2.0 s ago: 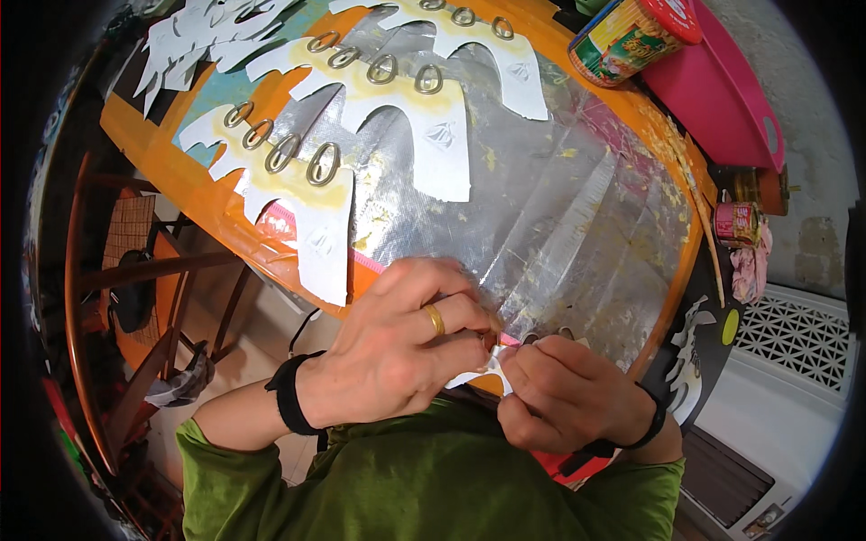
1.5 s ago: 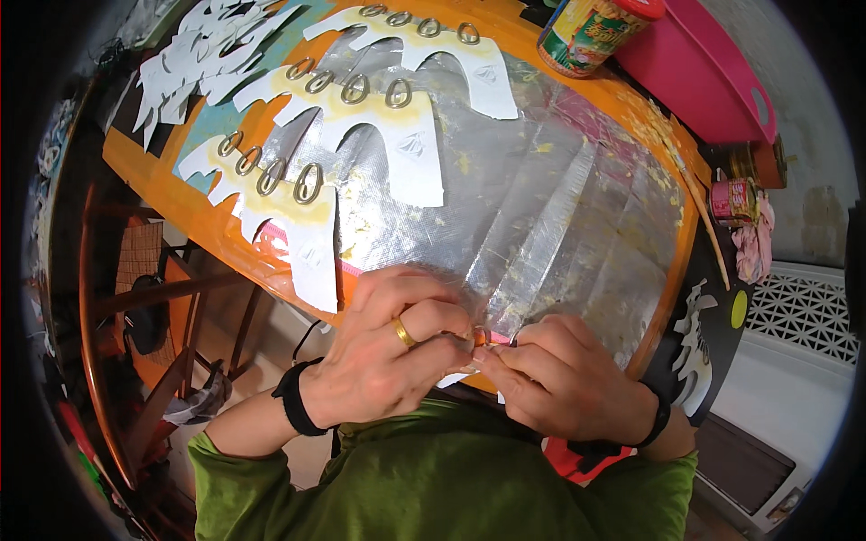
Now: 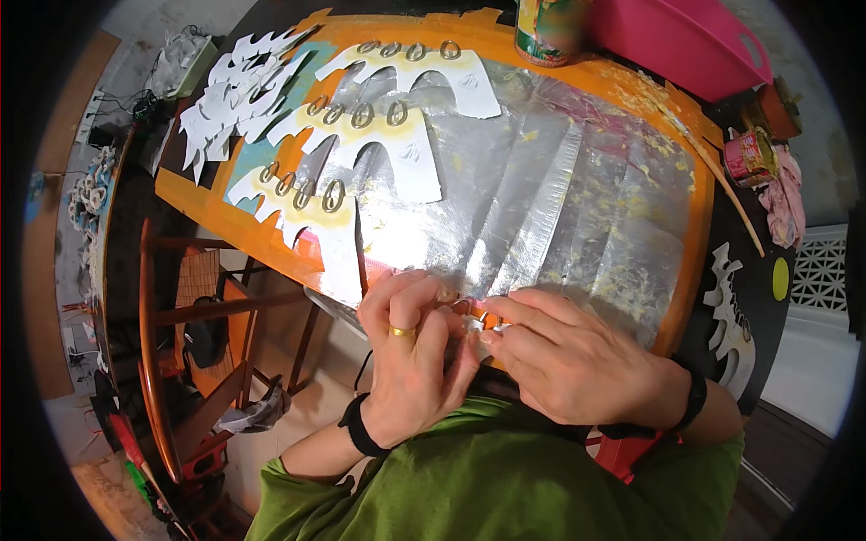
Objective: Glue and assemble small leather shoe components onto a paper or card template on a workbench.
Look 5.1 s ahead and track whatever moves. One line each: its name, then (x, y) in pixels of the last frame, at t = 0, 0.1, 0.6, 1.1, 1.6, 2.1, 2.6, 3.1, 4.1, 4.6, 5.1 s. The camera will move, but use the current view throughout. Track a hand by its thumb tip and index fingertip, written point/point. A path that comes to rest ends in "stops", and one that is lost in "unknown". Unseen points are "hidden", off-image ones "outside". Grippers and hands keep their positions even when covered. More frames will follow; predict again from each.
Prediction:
white leather shoe piece with metal rings: (476, 326) (476, 326) (478, 347) (481, 345) (481, 345) (476, 337) (484, 320) (514, 293) (530, 300) (515, 274) (499, 281)
left hand: (462, 336)/(451, 334) (459, 338)/(451, 335) (462, 351)/(465, 346) (459, 353)/(463, 350) (455, 359)/(461, 351) (459, 373)/(467, 343) (470, 346)/(479, 325) (530, 315)/(484, 211) (516, 263)/(515, 199) (473, 230)/(484, 198) (467, 234)/(484, 203)
right hand: (515, 367)/(510, 349) (515, 367)/(511, 346) (523, 376)/(509, 339) (525, 369)/(526, 351) (520, 365)/(527, 357) (503, 335)/(492, 306) (501, 327)/(509, 311) (524, 307)/(554, 273) (716, 420)/(704, 264) unknown

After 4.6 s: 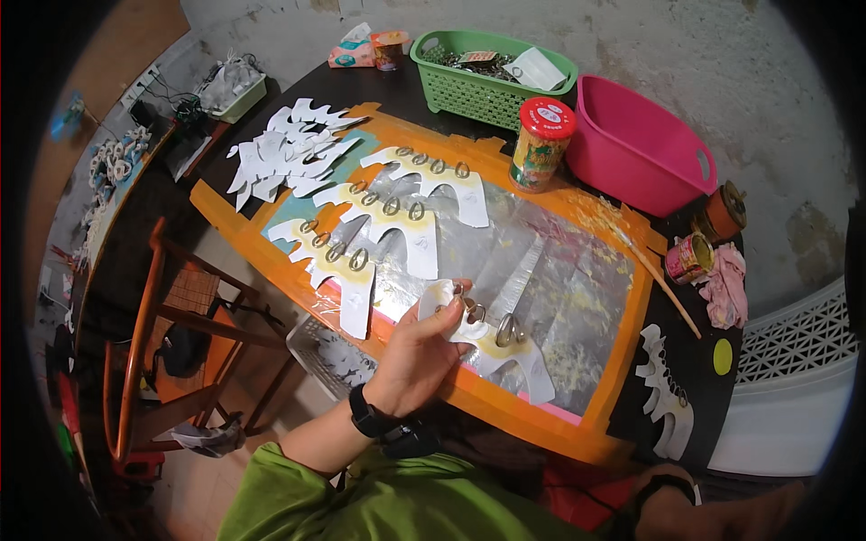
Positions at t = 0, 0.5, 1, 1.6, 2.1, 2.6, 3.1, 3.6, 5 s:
white leather shoe piece with metal rings: (479, 338) (467, 341) (475, 349) (489, 326) (494, 325) (503, 332) (493, 334) (471, 331) (490, 381)
left hand: (454, 301)/(464, 283) (450, 303)/(464, 286) (463, 301)/(471, 284) (434, 291)/(468, 288) (503, 345)/(471, 292) (514, 354)/(481, 298) (508, 354)/(472, 298) (486, 350)/(447, 299) (488, 377)/(503, 333)

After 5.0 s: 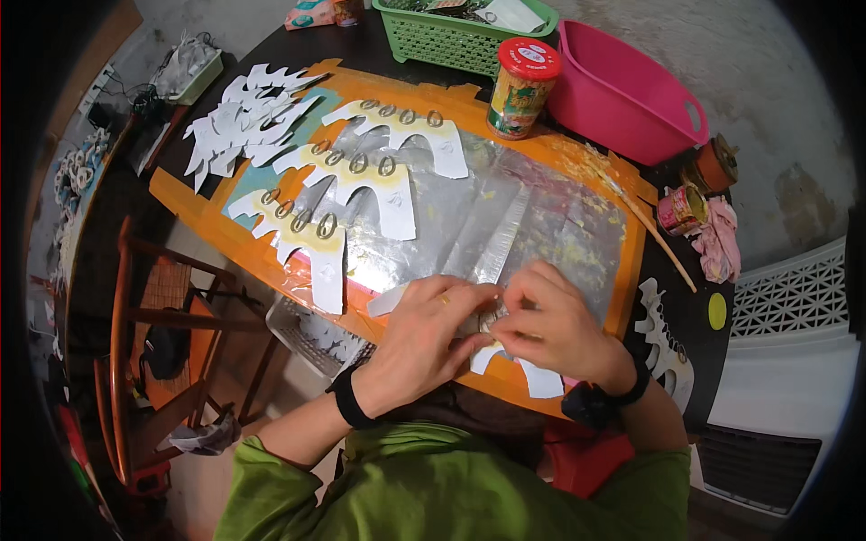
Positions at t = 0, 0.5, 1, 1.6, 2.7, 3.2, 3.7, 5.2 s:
left hand: (482, 341)/(495, 293) (484, 344)/(482, 330) (485, 340)/(478, 330) (482, 345)/(478, 336) (457, 345)/(472, 331) (439, 349)/(451, 339) (467, 348)/(450, 322) (448, 358)/(471, 341)
right hand: (500, 332)/(508, 329) (507, 347)/(513, 339) (505, 347)/(503, 339) (508, 366)/(506, 364) (510, 366)/(496, 344) (502, 384)/(502, 357) (494, 385)/(494, 356) (507, 375)/(503, 350)

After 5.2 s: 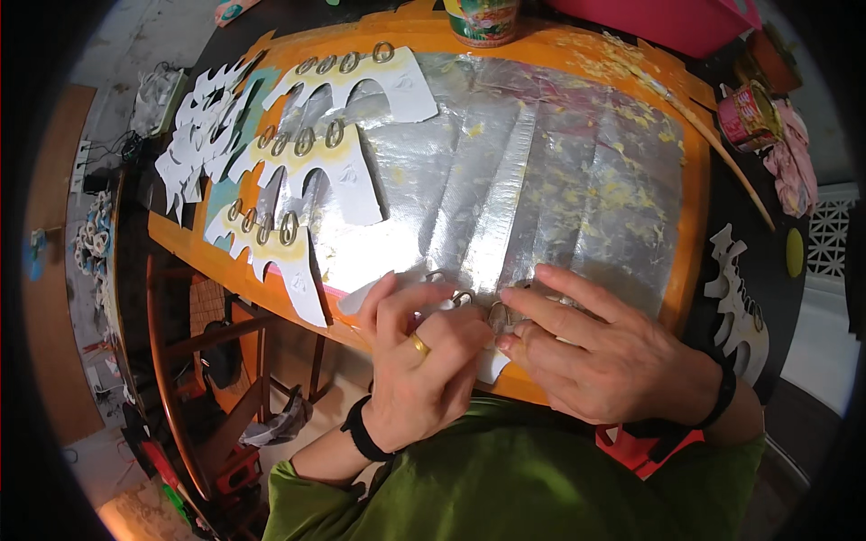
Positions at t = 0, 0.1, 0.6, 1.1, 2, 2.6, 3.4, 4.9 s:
white leather shoe piece with metal rings: (492, 349) (492, 349) (489, 339) (488, 337) (500, 336) (484, 326) (488, 312) (477, 236)
left hand: (467, 350)/(487, 332) (459, 353)/(483, 335) (481, 383)/(483, 355) (492, 395)/(493, 359) (499, 383)/(490, 338) (452, 362)/(431, 321) (405, 248)/(398, 189) (530, 300)/(446, 217)
right hand: (537, 372)/(529, 341) (540, 373)/(532, 340) (534, 364)/(545, 362) (532, 365)/(548, 353) (543, 320)/(539, 295) (526, 327)/(503, 296) (544, 331)/(528, 302) (556, 284)/(564, 270)

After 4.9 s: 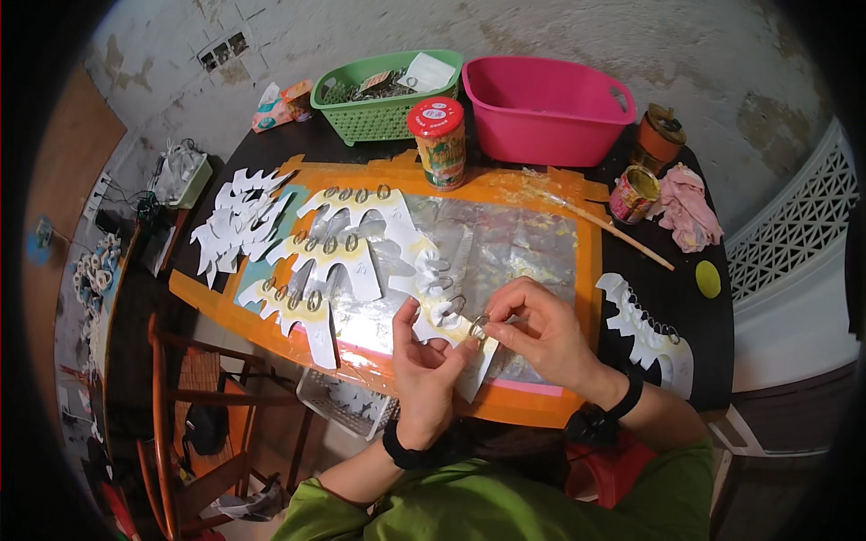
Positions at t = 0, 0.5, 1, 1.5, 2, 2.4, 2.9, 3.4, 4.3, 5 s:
white leather shoe piece with metal rings: (437, 304) (425, 317) (447, 346) (451, 347) (451, 346) (456, 349) (458, 350) (459, 348) (470, 360) (463, 353)
left hand: (473, 343)/(419, 298) (467, 346)/(403, 311) (441, 378)/(379, 327) (483, 376)/(488, 342) (485, 378)/(486, 365) (485, 375)/(480, 368) (480, 376)/(480, 369) (486, 382)/(483, 371) (452, 375)/(479, 361) (466, 373)/(461, 362)
right hand: (489, 331)/(492, 320) (482, 344)/(480, 333) (497, 361)/(499, 355) (505, 370)/(510, 367) (512, 373)/(510, 364) (509, 378)/(502, 369) (524, 391)/(511, 383) (521, 392)/(506, 385) (508, 401)/(499, 375) (516, 384)/(500, 372)

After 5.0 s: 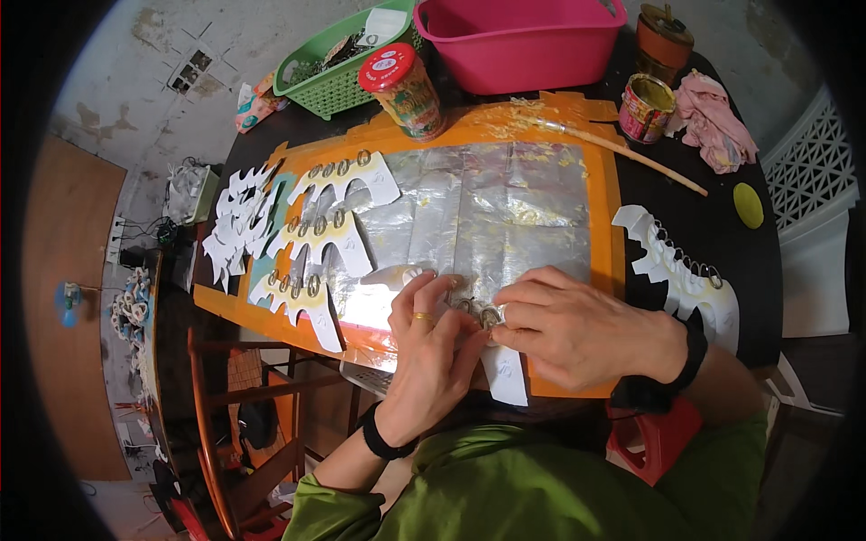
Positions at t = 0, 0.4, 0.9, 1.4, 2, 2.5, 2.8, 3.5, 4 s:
white leather shoe piece with metal rings: (470, 319) (462, 312) (462, 314) (453, 313) (443, 320) (445, 323) (445, 332) (447, 325) (446, 311)
left hand: (478, 340)/(469, 329) (482, 342)/(470, 334) (483, 347)/(467, 340) (485, 341)/(467, 328) (480, 376)/(480, 347) (476, 383)/(487, 363) (479, 392)/(488, 376) (492, 392)/(495, 363) (496, 382)/(492, 354)
right hand: (532, 350)/(512, 337) (519, 337)/(491, 320) (515, 347)/(498, 319) (517, 356)/(503, 340) (520, 358)/(515, 345) (524, 360)/(524, 349) (534, 372)/(533, 364) (530, 353)/(528, 350) (532, 347)/(528, 339)

